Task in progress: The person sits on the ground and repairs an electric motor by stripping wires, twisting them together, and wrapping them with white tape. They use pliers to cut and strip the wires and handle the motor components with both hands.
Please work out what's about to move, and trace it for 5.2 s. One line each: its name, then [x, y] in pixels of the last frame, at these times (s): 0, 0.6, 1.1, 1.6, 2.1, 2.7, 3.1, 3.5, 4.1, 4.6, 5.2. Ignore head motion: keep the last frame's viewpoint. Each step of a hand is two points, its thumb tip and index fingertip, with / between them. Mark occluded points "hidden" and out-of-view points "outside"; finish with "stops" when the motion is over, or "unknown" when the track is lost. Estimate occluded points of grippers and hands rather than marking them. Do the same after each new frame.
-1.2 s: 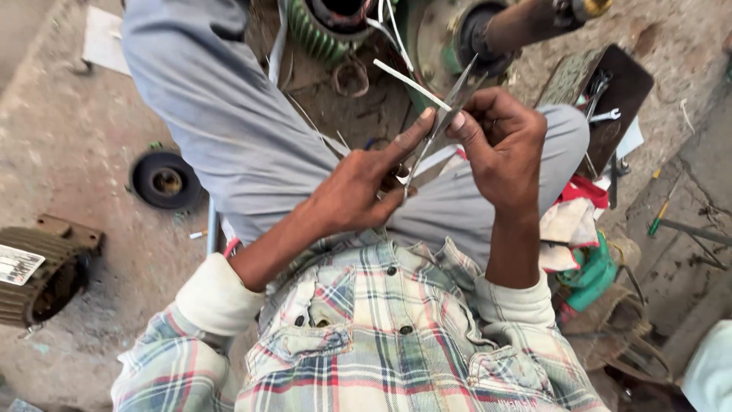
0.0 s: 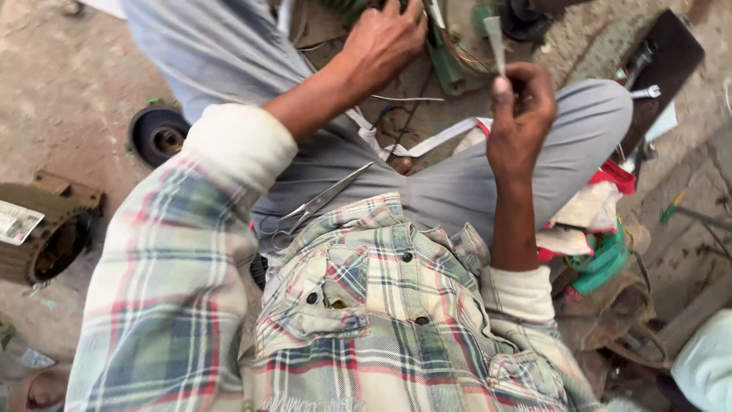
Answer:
thin white insulation sleeve: [496, 48] [644, 136] [555, 139] [554, 137] [535, 137] [620, 162] [648, 163] [649, 166] [652, 167] [639, 165] [644, 166]
orange copper lead wires: [462, 54] [462, 54] [462, 54] [460, 56] [462, 60] [455, 58] [488, 59] [497, 56] [494, 58] [494, 55] [501, 52]
left hand: [404, 39]/[407, 25] [463, 126]/[469, 120] [417, 103]/[430, 79] [431, 87]/[446, 66] [462, 75]/[498, 57] [516, 132]/[542, 125] [544, 154]/[600, 144] [547, 159]/[602, 150] [546, 154]/[601, 150] [539, 160]/[603, 158] [539, 158]/[597, 158]
right hand: [498, 81]/[500, 81] [616, 155]/[615, 157] [543, 158]/[546, 161] [543, 157]/[548, 158] [526, 156]/[532, 156] [584, 171]/[586, 174] [602, 180]/[600, 172] [624, 176]/[616, 165] [623, 175]/[613, 166] [616, 176]/[605, 165] [626, 178]/[605, 171]

